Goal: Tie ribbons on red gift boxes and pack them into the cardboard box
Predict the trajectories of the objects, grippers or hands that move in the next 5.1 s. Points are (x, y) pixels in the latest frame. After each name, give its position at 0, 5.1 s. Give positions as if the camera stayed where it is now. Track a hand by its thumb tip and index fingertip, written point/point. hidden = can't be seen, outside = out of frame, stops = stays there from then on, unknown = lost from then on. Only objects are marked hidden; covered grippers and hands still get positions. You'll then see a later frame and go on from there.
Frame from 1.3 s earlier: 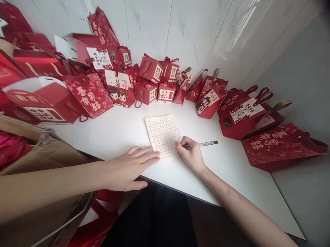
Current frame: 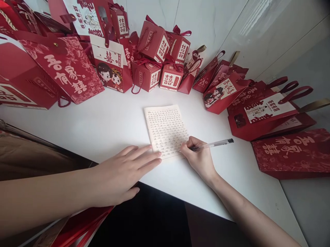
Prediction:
clear pen with black grip: (211, 145) (218, 135)
right hand: (183, 145)/(191, 153) (192, 129)/(198, 140)

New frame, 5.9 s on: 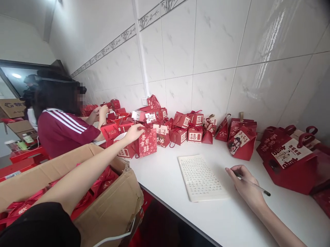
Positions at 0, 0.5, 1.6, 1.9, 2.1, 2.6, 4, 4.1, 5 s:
clear pen with black grip: (251, 183) (252, 185) hidden hidden (242, 186) (244, 183) (231, 188) (230, 190) (195, 162)
red floral gift bag with gold lettering: (147, 143) (159, 170) (164, 156) (154, 146) (150, 143) stops
red gift box with ribbon bow and cord handle: (181, 121) (181, 121) (181, 121) (181, 121) (181, 121) (180, 121) (170, 170) stops
left hand: (143, 131)/(145, 131) (159, 148)/(160, 151) (164, 154)/(167, 137) (152, 142)/(154, 128) (149, 137)/(149, 127) (183, 136)/(179, 127) (159, 168)/(168, 151) (159, 159)/(164, 147) (171, 159)/(168, 156)

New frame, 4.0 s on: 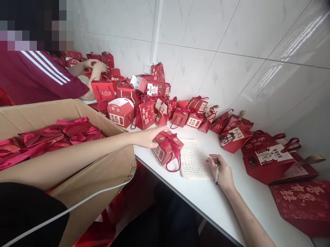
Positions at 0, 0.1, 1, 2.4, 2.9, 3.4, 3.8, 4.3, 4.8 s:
clear pen with black grip: (217, 172) (216, 173) (194, 145) (193, 166) (190, 173) (170, 175) (169, 173) (165, 175) (166, 179)
red gift box with ribbon bow and cord handle: (167, 148) (168, 145) (167, 147) (167, 151) (166, 153) (165, 156) stops
left hand: (158, 144)/(170, 129) (159, 136)/(166, 124) (171, 138)/(167, 135) (169, 142)/(170, 142) (169, 145)/(170, 145) (170, 148)/(171, 147) (169, 150)/(171, 149) stops
right hand: (209, 158)/(209, 158) (208, 159)/(208, 158) (183, 137)/(185, 139) (175, 152)/(181, 154) (174, 158)/(179, 158) (168, 162)/(164, 166) (167, 160)/(162, 160) (161, 162)/(157, 162) (164, 164)/(163, 172)

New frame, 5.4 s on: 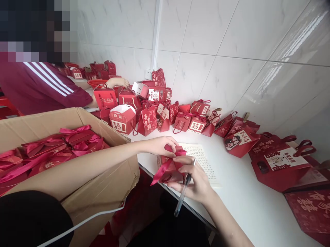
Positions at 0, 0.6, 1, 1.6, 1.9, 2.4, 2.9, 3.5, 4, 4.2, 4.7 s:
clear pen with black grip: (185, 188) (191, 185) (196, 186) (214, 164) (214, 167) (222, 170) stops
left hand: (175, 158)/(174, 156) (175, 157)/(173, 156) (174, 158)/(172, 156) (174, 156)/(174, 154) (174, 156)/(174, 154) (173, 155)/(174, 152) (171, 147)/(162, 149) (168, 145)/(161, 150) (161, 146)/(157, 150) (161, 147)/(157, 150) (164, 151)/(162, 150)
right hand: (170, 181)/(176, 176) (190, 171)/(185, 173) (191, 171)/(189, 174) (211, 153)/(206, 149) (218, 160)/(211, 151) (180, 148)/(184, 155) (182, 149)/(186, 158) (183, 150)/(188, 161) (184, 153)/(190, 161) (186, 154)/(191, 162) (166, 175)/(166, 158)

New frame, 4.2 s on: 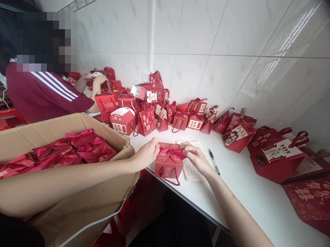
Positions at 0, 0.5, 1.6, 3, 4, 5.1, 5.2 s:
left hand: (159, 145)/(156, 149) (162, 149)/(160, 148) (169, 153)/(170, 154) (168, 153)/(168, 154) (172, 154)/(171, 153) stops
right hand: (182, 151)/(188, 158) (163, 171)/(163, 155) (187, 142)/(190, 154) (182, 164)/(187, 174) (156, 168)/(152, 179) (180, 166)/(186, 181) (179, 172)/(185, 187)

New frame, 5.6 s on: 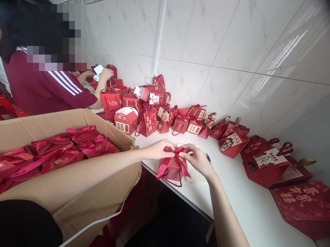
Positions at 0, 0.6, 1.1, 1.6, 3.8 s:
red gift box with ribbon bow and cord handle: (172, 167) (173, 166) (177, 162) (180, 162) (180, 163)
left hand: (175, 155)/(174, 155) (169, 147)/(165, 152) (169, 144)/(169, 149) (171, 146)/(170, 153) (171, 148)/(167, 155)
right hand: (180, 152)/(181, 151) (181, 153)/(184, 160) (188, 150)/(190, 160) (191, 151)/(192, 159) (190, 155)/(189, 160)

